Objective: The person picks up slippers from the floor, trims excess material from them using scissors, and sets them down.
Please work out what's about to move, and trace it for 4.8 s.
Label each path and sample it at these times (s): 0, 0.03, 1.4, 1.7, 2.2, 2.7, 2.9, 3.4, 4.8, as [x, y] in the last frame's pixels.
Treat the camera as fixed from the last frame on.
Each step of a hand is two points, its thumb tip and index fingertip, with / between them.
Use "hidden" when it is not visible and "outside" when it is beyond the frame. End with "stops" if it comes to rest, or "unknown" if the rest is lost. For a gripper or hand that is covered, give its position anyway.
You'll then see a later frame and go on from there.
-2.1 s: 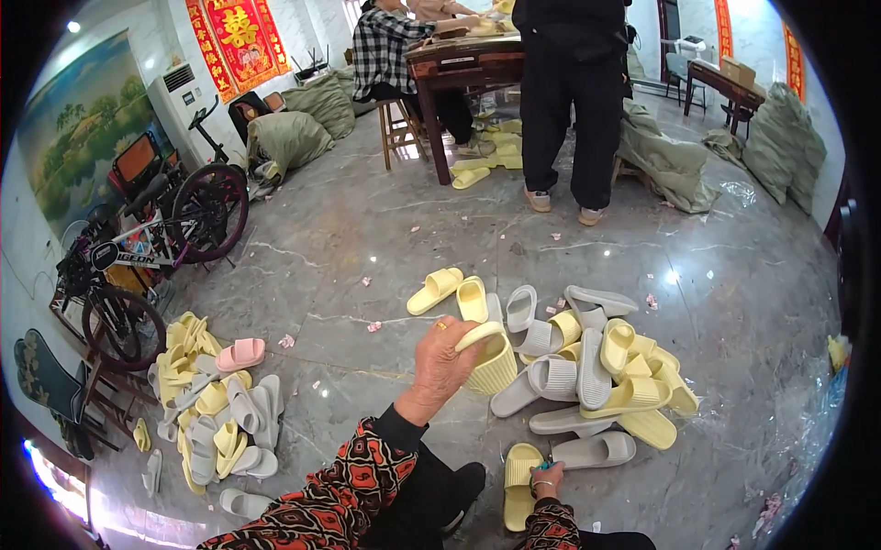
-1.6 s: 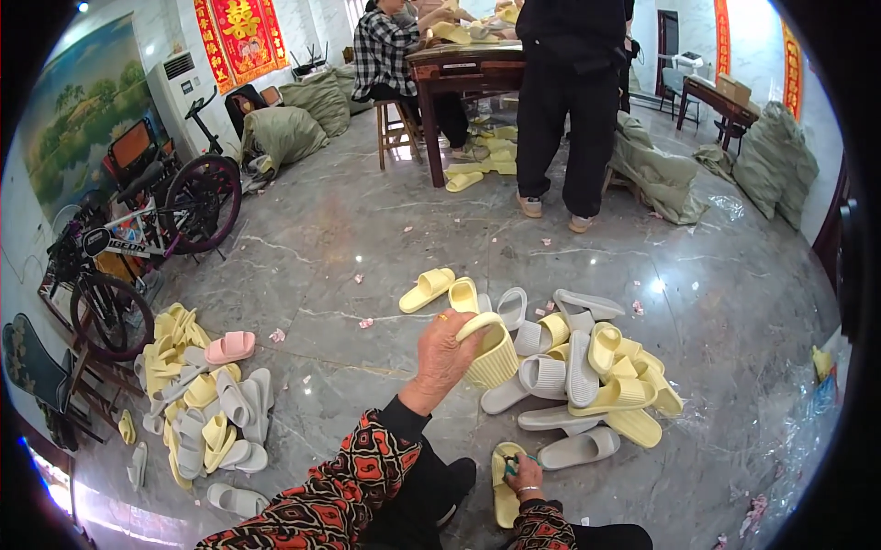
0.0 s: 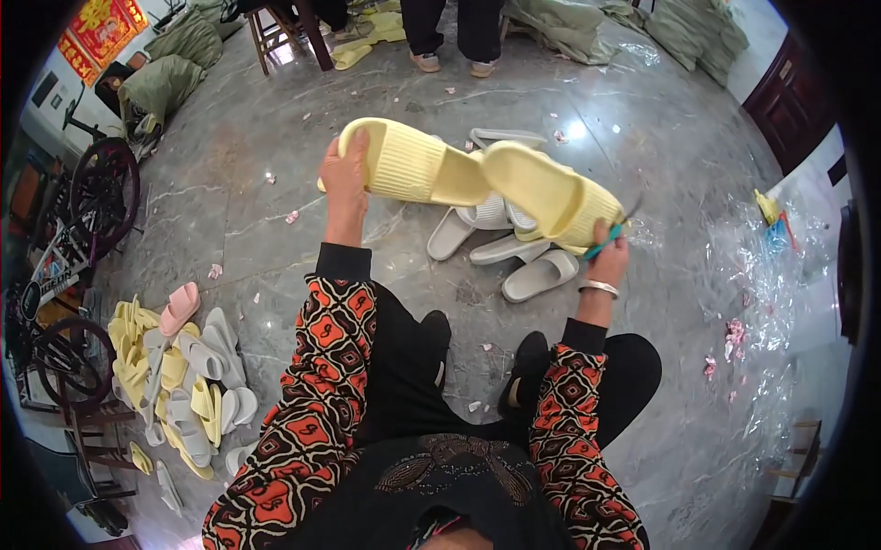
teal-handled scissors: [610, 235] [602, 235] [518, 258] [530, 276] [526, 271] [565, 254] [569, 287] [505, 344] [487, 326]
yellow slipper: [375, 150] [375, 150] [375, 150] [375, 150] [380, 143] [441, 206] [478, 250] [505, 313] [469, 184]
yellow slipper: [339, 160] [339, 160] [339, 160] [339, 160] [339, 160] [446, 177] [498, 234] [487, 295] [494, 337]
gray slipper: [397, 155] [397, 155] [397, 155] [397, 155] [397, 155] [438, 262] [441, 286] stops
left hand: [357, 132]/[360, 133] [366, 131]/[368, 132] [248, 289]/[250, 293] [369, 195]/[371, 211] [385, 184]/[385, 180] [409, 214]/[409, 208] [422, 205]/[426, 197] [440, 215]/[446, 213] [398, 146]/[396, 146]
right hand: [599, 221]/[606, 220] [590, 221]/[599, 219] [516, 248]/[519, 253] [521, 265]/[526, 268] [518, 260]/[524, 261] [553, 247]/[560, 243] [561, 271]/[559, 269] [520, 330]/[486, 345] [487, 333]/[498, 329]

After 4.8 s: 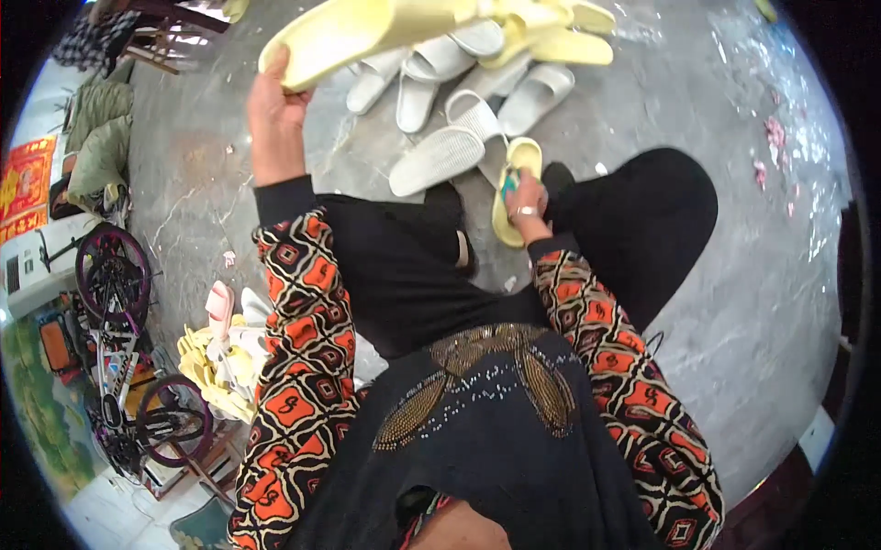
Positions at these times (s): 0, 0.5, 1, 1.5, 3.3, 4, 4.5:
teal-handled scissors: [511, 180] [501, 140] [360, 25] outside [542, 79] [547, 123] [505, 173]
yellow slipper: [351, 34] [306, 12] hidden outside [139, 265] hidden hidden
yellow slipper: [518, 192] [506, 153] [298, 121] [365, 58] [227, 148] hidden hidden
gray slipper: [436, 161] [436, 161] [436, 161] [436, 161] [436, 161] [436, 161] [436, 141]
left hand: [288, 44]/[292, 45] [292, 45]/[296, 42] [282, 83]/[293, 48] [395, 58]/[389, 20] [197, 194]/[204, 164] [390, 204]/[381, 196] [420, 189]/[409, 163]
right hand: [513, 188]/[524, 180] [490, 151]/[507, 128] [318, 69]/[329, 6] [419, 11]/outside [513, 75]/[532, 51] [524, 111]/[536, 111] [486, 158]/[494, 171]

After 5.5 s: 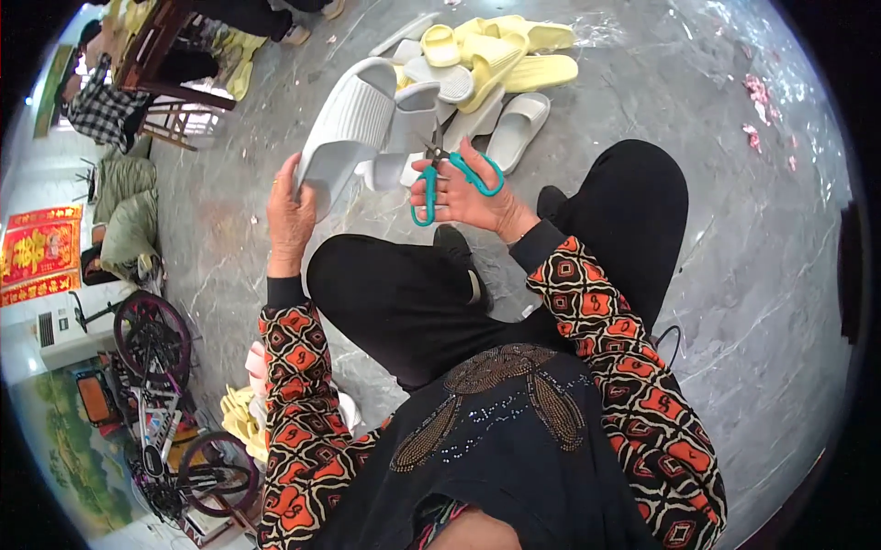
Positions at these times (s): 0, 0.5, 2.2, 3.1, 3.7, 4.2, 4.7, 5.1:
teal-handled scissors: [439, 162] [457, 133] [517, 190] [406, 78] [481, 41] [583, 66] [542, 81] [514, 100]
gray slipper: [344, 135] [379, 133] [294, 122] [321, 69] [208, 201] hidden hidden hidden
gray slipper: [406, 137] [466, 140] [506, 193] [393, 48] [261, 210] hidden hidden hidden
left hand: [303, 188]/[298, 156] [315, 198]/[310, 163] [321, 137]/[315, 134] [380, 139]/[352, 113] [251, 225]/[230, 231] [271, 289]/[270, 288] [382, 133]/[380, 137] [374, 136]/[368, 140]
right hand: [468, 137]/[419, 169] [476, 119]/[429, 140] [498, 215]/[514, 187] [401, 107]/[413, 59] [449, 44]/[476, 8] [567, 48]/[575, 43] [525, 78]/[540, 70] [493, 102]/[512, 90]

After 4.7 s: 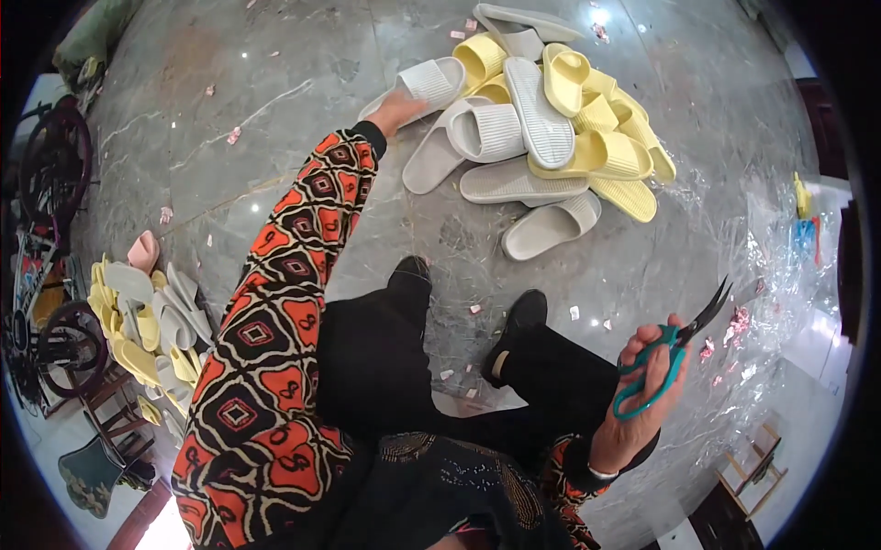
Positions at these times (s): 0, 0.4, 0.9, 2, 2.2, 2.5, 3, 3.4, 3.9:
teal-handled scissors: [668, 346] [636, 333] [502, 332] [607, 315] [647, 293] [603, 260] [517, 262] [512, 264] [640, 271]
gray slipper: [416, 91] [395, 105] [341, 99] [563, 411] [208, 467] [403, 269] [442, 265] [393, 242] [239, 155]
gray slipper: [458, 142] [458, 142] [448, 142] [491, 232] [509, 271] [509, 271] [467, 236] [472, 233] [545, 215]
left hand: [425, 104]/[417, 101] [415, 102]/[404, 98] [377, 77]/[367, 67] [481, 245]/[472, 210] [368, 168]/[296, 99] [362, 125]/[347, 87] [333, 126]/[357, 117] [283, 116]/[318, 103] [232, 103]/[259, 72]
right hand: [665, 340]/[672, 318] [625, 326]/[637, 299] [542, 329]/[480, 311] [666, 307]/[587, 288] [685, 287]/[651, 265] [597, 242]/[603, 251] [510, 263]/[531, 262] [507, 263]/[522, 262] [617, 258]/[654, 245]

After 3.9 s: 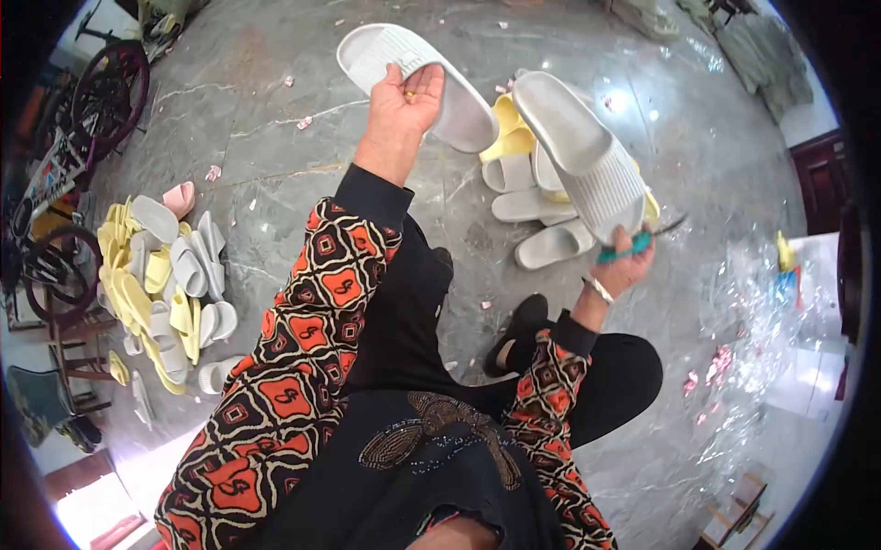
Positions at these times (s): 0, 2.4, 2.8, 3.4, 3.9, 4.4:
teal-handled scissors: [636, 243] [565, 280] [542, 269] [524, 258] [547, 241] [583, 232]
gray slipper: [417, 85] [194, 139] hidden hidden hidden hidden
gray slipper: [581, 154] [181, 168] hidden hidden hidden hidden
gray slipper: [565, 160] [565, 160] [565, 160] [550, 150] [579, 128] [616, 143]
gray slipper: [509, 172] [509, 172] [509, 172] [509, 172] [548, 156] [609, 235]
left hand: [394, 66]/[417, 57] [208, 189]/[200, 184] [346, 125]/[353, 131] [536, 170]/[536, 178] [549, 113]/[555, 119] [559, 131]/[576, 151]
right hand: [620, 231]/[644, 227] [569, 265]/[563, 270] [541, 254]/[539, 262] [523, 245]/[524, 253] [563, 237]/[538, 230] [612, 241]/[565, 212]

